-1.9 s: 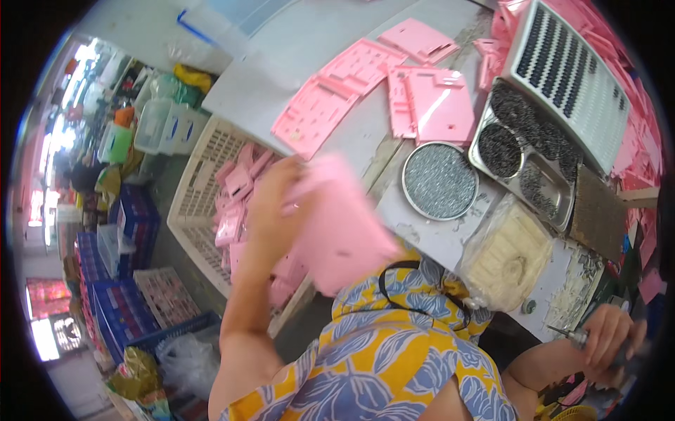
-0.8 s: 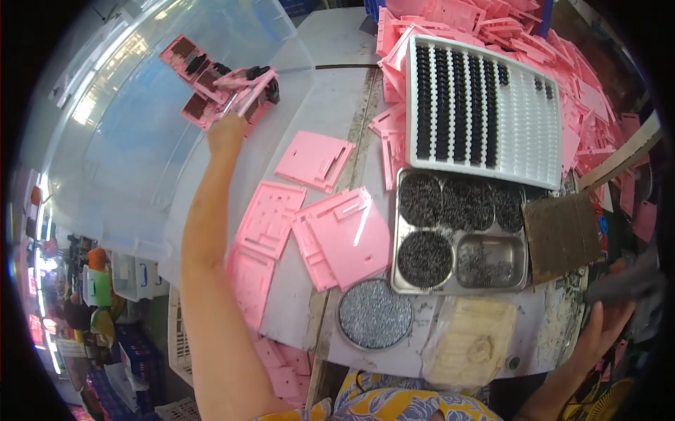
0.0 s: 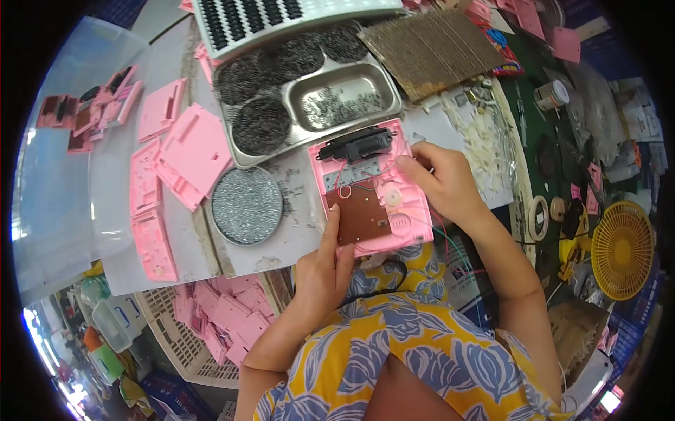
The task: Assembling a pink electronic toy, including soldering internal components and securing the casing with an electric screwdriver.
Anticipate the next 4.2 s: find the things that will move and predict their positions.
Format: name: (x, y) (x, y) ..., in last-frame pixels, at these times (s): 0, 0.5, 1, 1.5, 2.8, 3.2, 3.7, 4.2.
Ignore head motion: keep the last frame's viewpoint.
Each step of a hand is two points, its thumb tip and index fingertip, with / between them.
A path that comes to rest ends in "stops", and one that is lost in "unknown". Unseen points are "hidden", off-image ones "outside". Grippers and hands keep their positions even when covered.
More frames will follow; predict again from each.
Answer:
left hand: (342, 246)/(330, 207) (342, 255)/(334, 216) (384, 211)/(383, 206) (386, 268)/(399, 252) (345, 268)/(339, 261) (352, 270)/(347, 269) (346, 256)/(361, 233) (347, 264)/(365, 243)
right hand: (398, 163)/(404, 166) (399, 186)/(411, 164) (432, 225)/(426, 167) (419, 261)/(410, 236) (343, 253)/(349, 241) (343, 251)/(348, 242) (381, 226)/(380, 208) outside

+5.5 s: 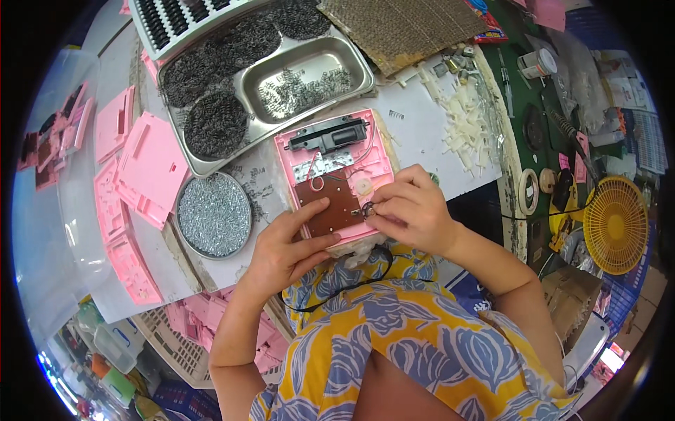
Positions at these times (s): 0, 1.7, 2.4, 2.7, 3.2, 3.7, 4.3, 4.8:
white plastic latch: hidden (384, 229) (409, 180) (381, 185) (367, 187) (372, 184) stops
small metal spring: (397, 114) hidden (382, 183) (360, 188) hidden hidden hidden (354, 189)
small silver motor: hidden hidden hidden hidden hidden (448, 74) (426, 166) (470, 142)
left hand: (323, 258)/(335, 238) (361, 223)/(370, 224) (353, 218)/(355, 206) (344, 217)/(349, 210) (350, 215)/(353, 203) (350, 213)/(354, 202) (411, 184)/(402, 179) (368, 53)/(354, 48)
right hand: (375, 219)/(379, 211) (408, 239)/(398, 224) (419, 188)/(416, 168) (396, 192)/(391, 175) (381, 192)/(376, 177) (444, 78)/(439, 63) (426, 179)/(421, 145) (461, 161)/(465, 124)

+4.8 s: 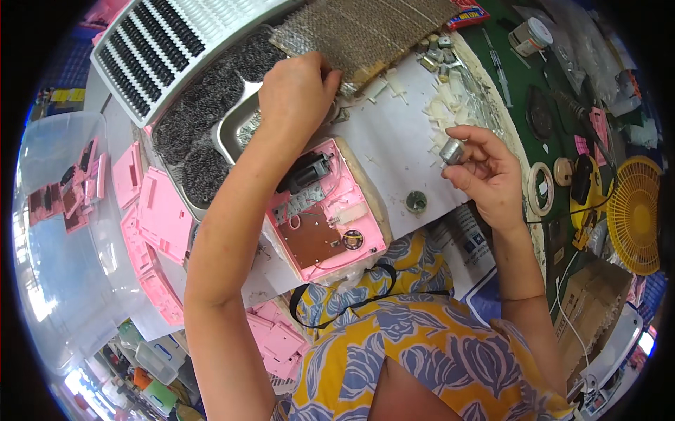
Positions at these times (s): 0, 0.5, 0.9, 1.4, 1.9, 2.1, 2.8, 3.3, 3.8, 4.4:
small silver motor: (452, 152) (422, 197) (427, 196) (378, 234) (364, 255) (363, 261) (375, 236) (385, 197) (346, 183) hidden
left hand: (334, 73)/(321, 71) (318, 150)/(315, 138) (358, 256)/(356, 242) (367, 256)/(350, 224) (353, 262)/(345, 255) (347, 268)/(338, 261) (326, 226)/(318, 212) (328, 207)/(323, 204) (304, 215)/(297, 213) (306, 214)/(304, 198)
right hand: (445, 175)/(445, 132) (428, 206)/(413, 183) (423, 223)/(412, 188) (378, 257)/(363, 216) (367, 261)/(357, 226) (365, 270)/(357, 247) (381, 247)/(378, 234) (385, 208)/(380, 186) (355, 189)/(349, 170) (330, 198)/(331, 189)

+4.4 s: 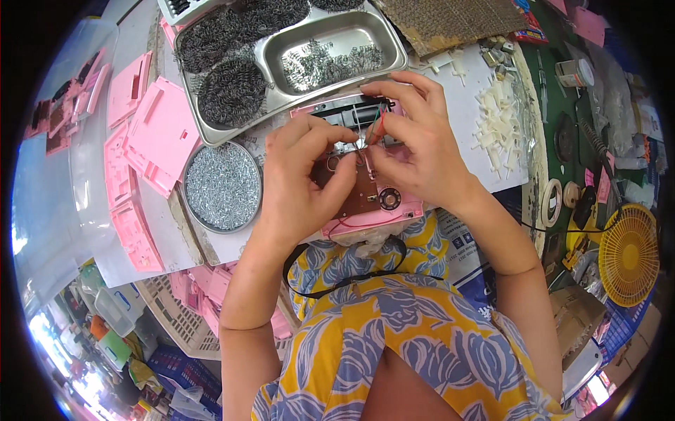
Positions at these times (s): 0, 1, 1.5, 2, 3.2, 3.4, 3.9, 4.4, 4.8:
black soldering iron: (605, 158) (605, 158) (605, 158) (605, 158) (615, 203) (579, 174) (493, 183) stops
left hand: (347, 159)/(352, 141) (351, 157)/(348, 151) (349, 160)/(346, 153) (325, 180)/(324, 167) (381, 157)/(378, 151) (386, 154)/(382, 149) (381, 152)/(377, 143) (382, 151)/(379, 143) unknown
right hand: (375, 149)/(380, 140) (383, 147)/(383, 138) (372, 148)/(376, 139) (392, 169)/(393, 162) (624, 220)/(621, 213) (582, 205)/(581, 198) (464, 192)/(477, 177) (456, 196)/(470, 180) (458, 199)/(473, 182)

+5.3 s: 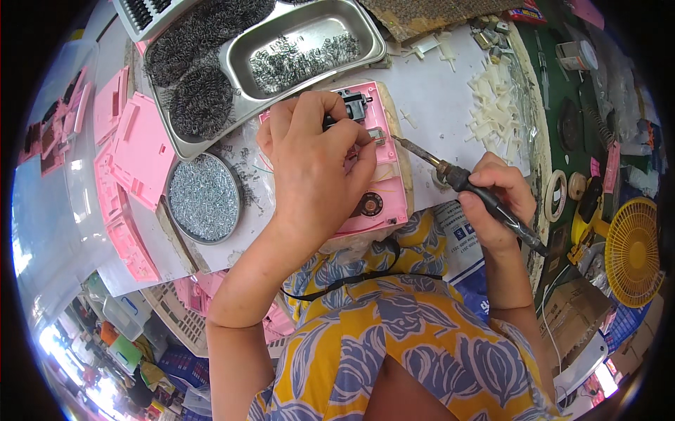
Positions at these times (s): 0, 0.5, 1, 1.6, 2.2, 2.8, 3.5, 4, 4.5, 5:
black soldering iron: (480, 193) (498, 184) (486, 182) (471, 179) (497, 174) (498, 170) (383, 138) (306, 125) (315, 120) (413, 152)
left hand: (363, 150)/(357, 140) (366, 148)/(355, 146) (369, 147)/(360, 144) (371, 147)/(364, 140) (371, 146)/(364, 139) (378, 163)/(359, 133) (342, 158)/(337, 154) (335, 147)/(336, 144) (335, 146)/(341, 149) (329, 145)/(319, 144)
right hand: (454, 197)/(469, 177) (472, 190)/(489, 170) (459, 188)/(476, 168) (441, 188)/(456, 168) (474, 180)/(492, 160) (477, 173)/(495, 154) (387, 159)/(389, 100) (348, 139)/(341, 67) (348, 139)/(339, 68) (401, 156)/(411, 106)

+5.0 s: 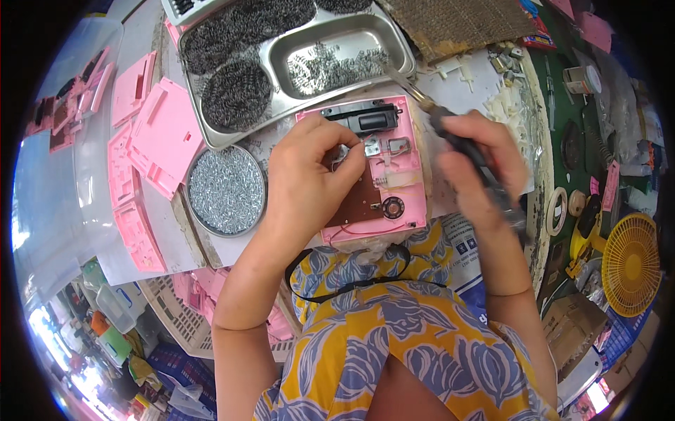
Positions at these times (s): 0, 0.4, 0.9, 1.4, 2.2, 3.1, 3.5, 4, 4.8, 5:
black soldering iron: (468, 152) (470, 185) (462, 183) (467, 181) (462, 175) (497, 185) (515, 179) (459, 176) (449, 190) (431, 180)
left hand: (359, 149)/(349, 148) (355, 148)/(348, 148) (356, 146)/(349, 146) (355, 147)/(346, 147) (355, 146)/(347, 147) (351, 142)/(345, 146) (376, 184)/(367, 169) (391, 190)/(391, 181) (385, 194)/(383, 190) (381, 194)/(381, 190)
right hand: (429, 164)/(441, 120) (442, 190)/(453, 163) (432, 187)/(439, 163) (443, 188)/(446, 166) (431, 178)/(434, 153) (475, 192)/(483, 164) (499, 187)/(506, 157) (430, 188)/(436, 141) (429, 201)/(440, 157) (409, 192)/(414, 148)

